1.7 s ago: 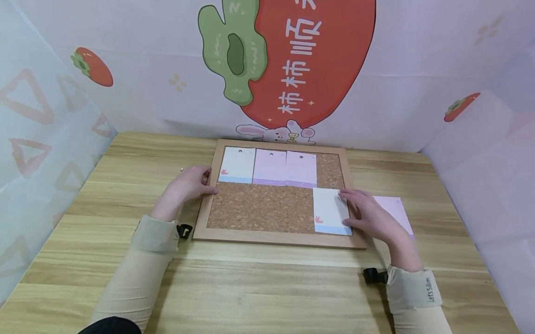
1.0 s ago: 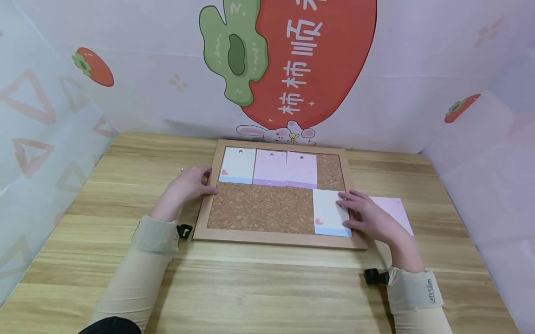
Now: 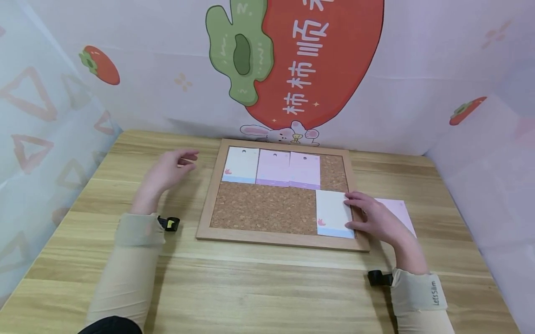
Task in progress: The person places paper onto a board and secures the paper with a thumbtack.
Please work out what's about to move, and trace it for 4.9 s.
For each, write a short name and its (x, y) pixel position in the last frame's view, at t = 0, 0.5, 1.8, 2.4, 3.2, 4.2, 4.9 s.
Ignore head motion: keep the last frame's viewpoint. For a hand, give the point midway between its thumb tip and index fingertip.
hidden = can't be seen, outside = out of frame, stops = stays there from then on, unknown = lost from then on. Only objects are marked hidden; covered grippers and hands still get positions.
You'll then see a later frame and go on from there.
metal thumbtack: (186, 169) (186, 169) (186, 167) (186, 170) (196, 166) (232, 176) (249, 179)
left hand: (192, 159) (178, 160) (181, 169) (181, 170) (190, 165) (225, 178) (243, 181)

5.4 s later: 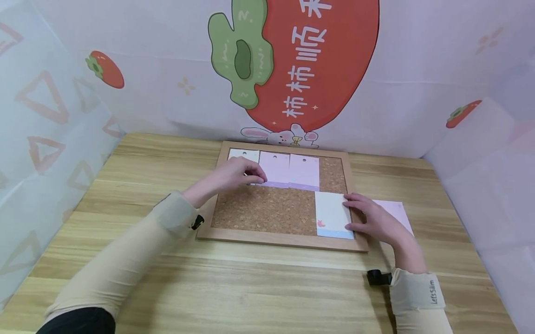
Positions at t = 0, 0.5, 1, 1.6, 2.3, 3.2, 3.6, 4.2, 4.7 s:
metal thumbtack: (265, 182) (278, 188) (300, 189) (319, 192) (332, 195) stops
left hand: (259, 183) (274, 189) (296, 189) (315, 192) (328, 196) stops

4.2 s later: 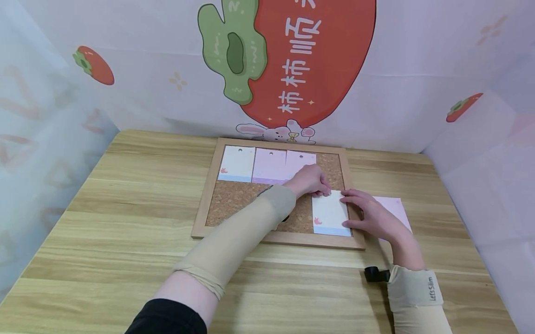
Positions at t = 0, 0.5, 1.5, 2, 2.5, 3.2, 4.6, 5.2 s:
left hand: (326, 193) (325, 194) (323, 195) (323, 195) (322, 195) (321, 194) (209, 167) (208, 178)

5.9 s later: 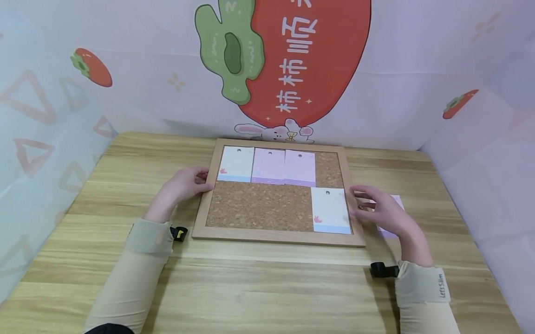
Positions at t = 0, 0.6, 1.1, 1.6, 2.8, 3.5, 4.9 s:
pink note paper with purple strip: (393, 212) (393, 212) (393, 212) (390, 215) (393, 213) (393, 207) (373, 193)
right hand: (348, 200) (369, 192) (383, 193) (391, 201) (390, 207) (400, 197) (388, 188)

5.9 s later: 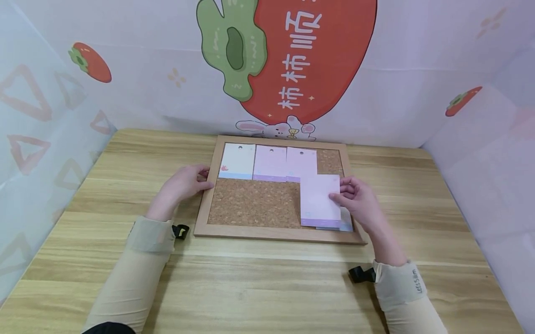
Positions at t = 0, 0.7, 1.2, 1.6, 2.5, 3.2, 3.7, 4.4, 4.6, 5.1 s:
pink note paper with purple strip: (320, 200) (303, 201) (299, 202) stops
right hand: (331, 191) (314, 192) (308, 193) (306, 195) (302, 192) (303, 193) (302, 195) (302, 203) stops

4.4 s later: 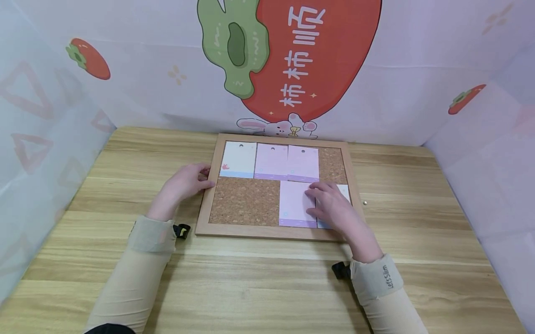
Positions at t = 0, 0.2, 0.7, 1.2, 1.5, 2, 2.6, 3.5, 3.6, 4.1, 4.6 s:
left hand: (209, 175) (209, 175) (210, 175) (238, 181) (267, 201) (279, 208) stops
right hand: (304, 202) (304, 203) (305, 204) (306, 205) (305, 206) (305, 206) (305, 205) (337, 194) (340, 193) (360, 190) (368, 197)

